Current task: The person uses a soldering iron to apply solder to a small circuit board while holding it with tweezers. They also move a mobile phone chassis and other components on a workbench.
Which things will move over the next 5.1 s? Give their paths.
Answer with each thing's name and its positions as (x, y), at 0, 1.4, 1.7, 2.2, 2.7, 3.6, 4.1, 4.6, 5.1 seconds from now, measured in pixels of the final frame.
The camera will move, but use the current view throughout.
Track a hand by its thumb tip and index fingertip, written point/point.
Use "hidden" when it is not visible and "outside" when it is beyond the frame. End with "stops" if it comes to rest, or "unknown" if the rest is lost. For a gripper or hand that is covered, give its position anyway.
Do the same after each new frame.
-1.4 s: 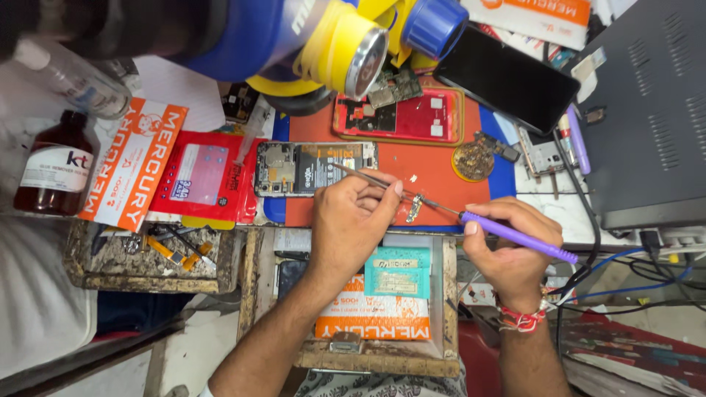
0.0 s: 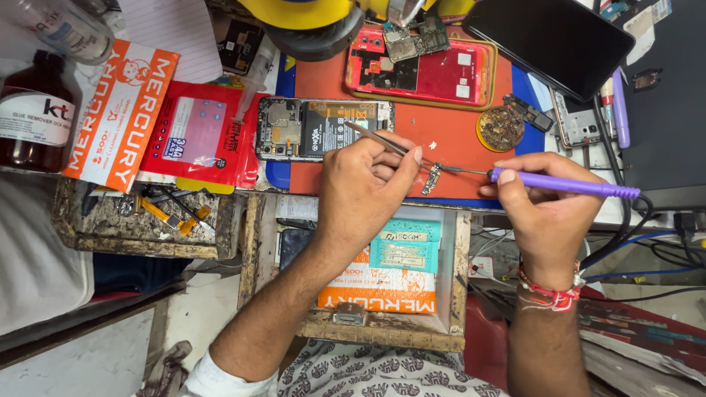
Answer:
purple soldering iron: (538, 181) (539, 182) (538, 182) (536, 183) (532, 186) (586, 180) (520, 164) (491, 156) (489, 155)
right hand: (505, 169)/(504, 167) (505, 170)/(505, 168) (504, 169)/(504, 167) (501, 169)/(502, 167) (500, 174)/(501, 170) (557, 147)/(563, 147) (488, 147)/(492, 139) (458, 140)/(463, 132) (458, 138)/(464, 129)

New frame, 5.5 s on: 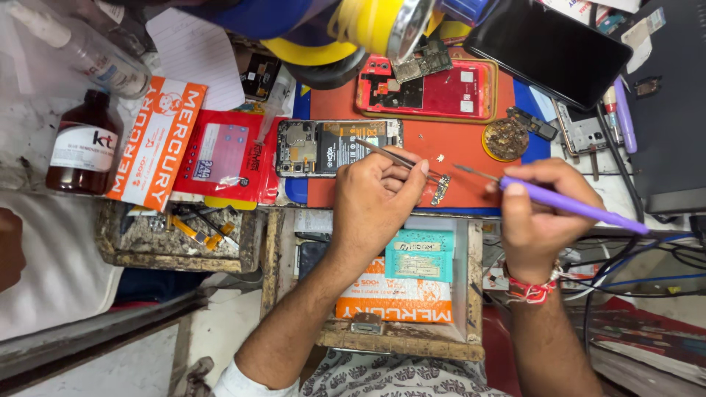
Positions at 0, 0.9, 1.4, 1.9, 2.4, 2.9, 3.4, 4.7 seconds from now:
purple soldering iron: (547, 197) (527, 215) (530, 214) (532, 211) (536, 207) (528, 211) stops
right hand: (511, 177)/(511, 177) (491, 191)/(493, 197) (495, 192)/(496, 198) (493, 190)/(495, 193) (499, 188)/(499, 191) (491, 192)/(495, 189) (494, 190)/(497, 193) (492, 192)/(494, 195)

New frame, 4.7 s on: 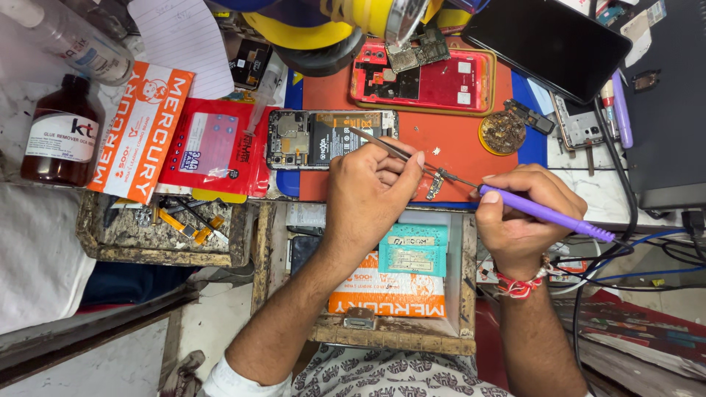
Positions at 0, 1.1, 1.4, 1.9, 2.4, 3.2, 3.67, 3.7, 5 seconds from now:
purple soldering iron: (525, 205) (579, 173) (496, 165) (493, 164) (490, 164) (526, 215) (516, 215) (515, 215) (525, 214)
right hand: (490, 182)/(492, 186) (544, 146)/(543, 149) (466, 148)/(471, 143) (459, 146)/(466, 141) (457, 146)/(466, 141) (491, 190)/(496, 187) (480, 189)/(486, 186) (481, 189)/(487, 186) (489, 188)/(493, 186)

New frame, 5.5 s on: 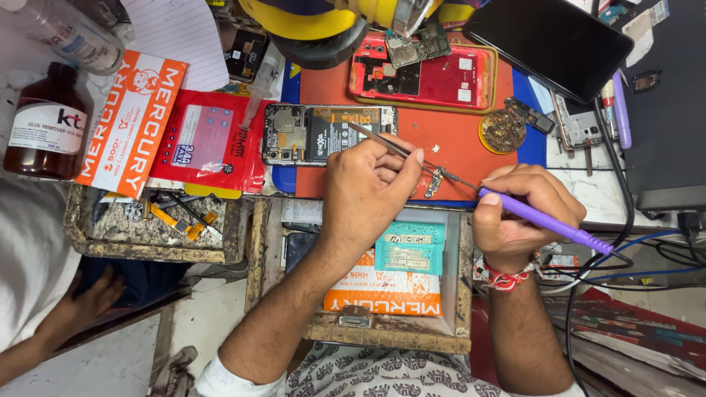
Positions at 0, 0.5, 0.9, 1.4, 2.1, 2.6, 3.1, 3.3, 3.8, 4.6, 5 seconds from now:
purple soldering iron: (523, 211) (525, 212) (533, 210) (535, 216) (473, 182) (481, 197) (488, 173) (490, 167) (483, 154) (498, 179) (508, 185)
metal tweezers: (389, 146) (391, 144) (389, 144) (390, 146) (379, 144) (377, 148) (381, 149) (381, 149) (374, 146) (378, 150) (379, 151)
small circuit board: (434, 183) (434, 183) (434, 183) (434, 183) (435, 180) (448, 172) (450, 164) (450, 160) (445, 152) (462, 162) (463, 168)
left hand: (420, 154)/(413, 154) (420, 154)/(413, 154) (418, 153)/(413, 155) (419, 155)/(412, 155) (406, 147)/(407, 143) (404, 152)/(405, 146) (410, 155)/(410, 148) (411, 156)/(410, 148) (402, 152)/(402, 145) (404, 154)/(404, 148) (408, 155)/(405, 151)
right hand: (487, 187)/(494, 184) (488, 191)/(493, 186) (496, 190)/(499, 186) (505, 191)/(506, 187) (427, 199)/(447, 162) (456, 183)/(454, 168) (451, 172)/(460, 148) (446, 175)/(463, 141) (433, 168)/(463, 126) (467, 167)/(478, 153) (485, 168)/(492, 155)

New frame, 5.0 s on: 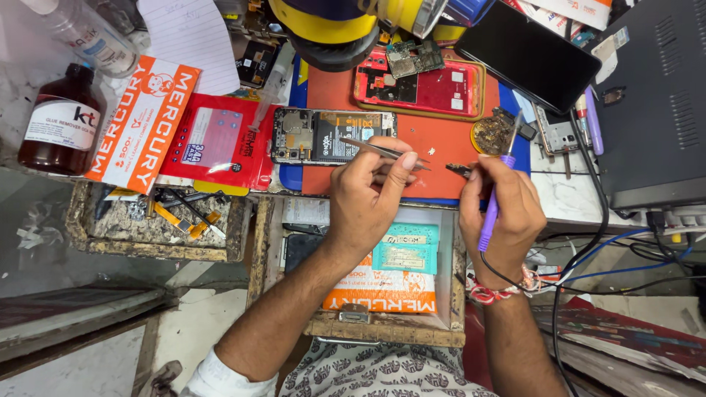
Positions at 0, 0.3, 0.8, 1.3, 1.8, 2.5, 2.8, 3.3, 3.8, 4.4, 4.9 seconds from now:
purple soldering iron: (500, 184) (491, 185) (479, 195) (480, 195) (477, 171) (514, 242) (508, 252) (560, 192) (568, 166) (486, 183) (497, 200)
metal tweezers: (384, 152) (386, 154) (388, 160) (393, 161) (391, 158) (390, 158) (387, 160) (390, 161) (389, 160) (399, 159) (403, 157)
small circuit board: (459, 170) (449, 170) (437, 172) (442, 166) (442, 165) stops
left hand: (410, 156)/(407, 153) (414, 158)/(410, 152) (420, 163)/(414, 152) (422, 166)/(417, 158) (418, 162)/(413, 154) (418, 165)/(414, 158) (419, 165)/(413, 159) (419, 165)/(413, 160) (420, 164)/(413, 159) (425, 164)/(418, 157) (426, 162)/(420, 157)
right hand: (479, 169)/(486, 157) (465, 176)/(473, 160) (448, 182)/(461, 168) (455, 184)/(460, 172) (446, 185)/(454, 150) (493, 238)/(497, 215) (483, 240)/(488, 232) (545, 187)/(562, 171) (548, 144)/(551, 138) (462, 183)/(477, 157) (477, 195)/(488, 177)

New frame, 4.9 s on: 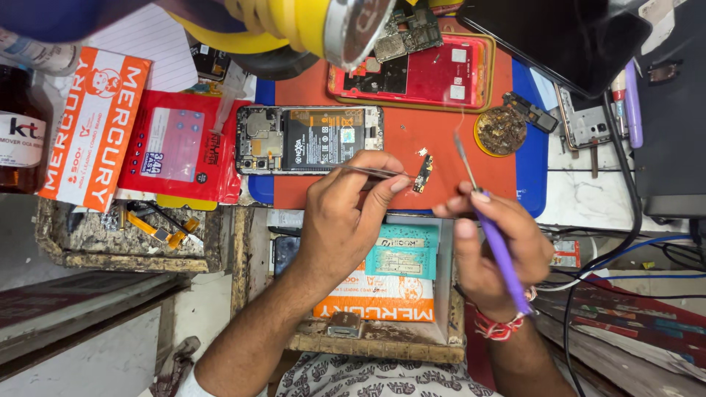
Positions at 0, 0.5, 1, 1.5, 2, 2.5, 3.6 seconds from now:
purple soldering iron: (488, 223) (465, 186) (458, 187) (514, 216) (533, 231) (512, 232) (532, 232)
right hand: (464, 215)/(478, 194) (430, 197)/(450, 155) (404, 208)/(443, 152) (502, 207)/(520, 187) (501, 223)/(507, 205) (483, 223)/(493, 208) (527, 233)/(543, 210)

